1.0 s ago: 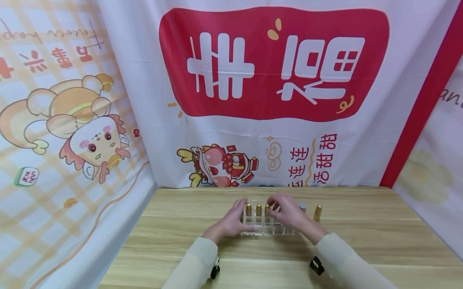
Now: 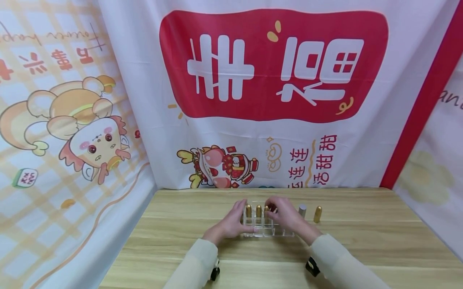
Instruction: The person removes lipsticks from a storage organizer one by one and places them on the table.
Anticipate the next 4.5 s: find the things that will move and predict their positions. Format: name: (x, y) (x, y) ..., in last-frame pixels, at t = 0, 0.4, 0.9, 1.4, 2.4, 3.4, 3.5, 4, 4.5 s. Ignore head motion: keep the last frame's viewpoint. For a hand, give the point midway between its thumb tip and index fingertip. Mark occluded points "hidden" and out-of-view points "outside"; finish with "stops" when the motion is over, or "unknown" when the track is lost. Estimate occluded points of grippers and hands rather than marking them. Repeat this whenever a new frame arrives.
gold lipstick: (266, 212) (267, 212) (268, 212) (269, 211) (270, 210) (274, 209) (275, 209) (278, 208) (280, 208)
right hand: (261, 210) (261, 210) (262, 211) (264, 210) (266, 208) (269, 207) (269, 207) (272, 206) (275, 206)

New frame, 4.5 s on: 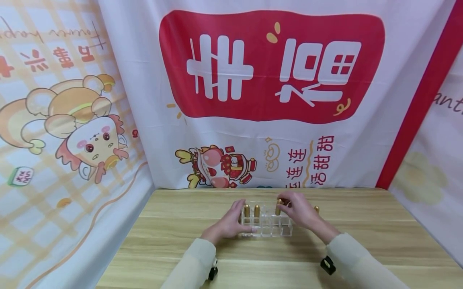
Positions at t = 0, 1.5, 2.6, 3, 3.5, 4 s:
gold lipstick: (279, 207) (286, 207) (291, 207) (293, 205) (295, 202) (298, 198)
right hand: (273, 205) (280, 205) (286, 205) (287, 203) (289, 199) (293, 194)

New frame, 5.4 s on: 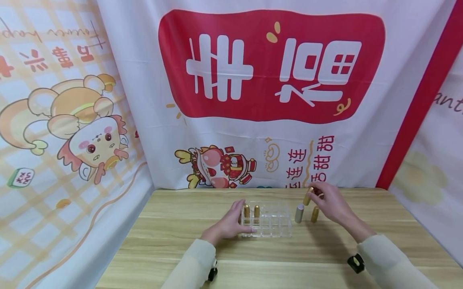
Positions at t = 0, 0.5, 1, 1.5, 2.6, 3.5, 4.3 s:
gold lipstick: (308, 197) (312, 196) (315, 196) (318, 197) (324, 200) (327, 209) (327, 213)
right hand: (304, 191) (308, 190) (311, 190) (315, 190) (320, 195) (322, 204) (323, 209)

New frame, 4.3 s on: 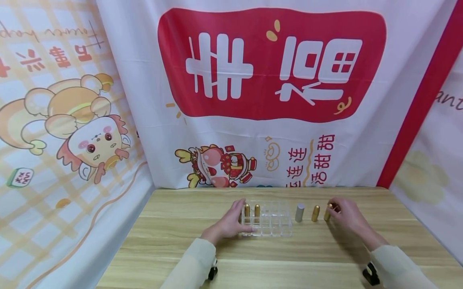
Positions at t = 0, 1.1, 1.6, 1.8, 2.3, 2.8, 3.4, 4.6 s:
right hand: (323, 208) (324, 210) (324, 208) (325, 204) (325, 200) (320, 199) (311, 200) (300, 201)

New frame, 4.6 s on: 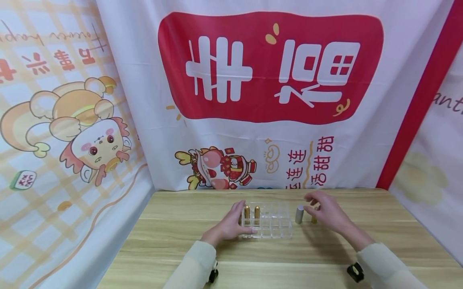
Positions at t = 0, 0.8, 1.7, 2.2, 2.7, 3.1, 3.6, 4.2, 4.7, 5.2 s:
right hand: (300, 203) (292, 203) (283, 205) (279, 205) (274, 206) (271, 207) (264, 209) (257, 210) (253, 210) (250, 211)

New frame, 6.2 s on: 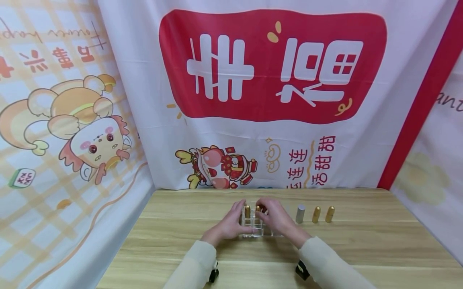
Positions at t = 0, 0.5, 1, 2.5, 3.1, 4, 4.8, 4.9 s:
gold lipstick: (258, 211) (258, 211) (259, 211) (267, 209) (271, 209) (280, 208) (288, 203) (289, 203)
right hand: (252, 211) (252, 210) (252, 209) (261, 206) (265, 206) (274, 205) (281, 200) (283, 199)

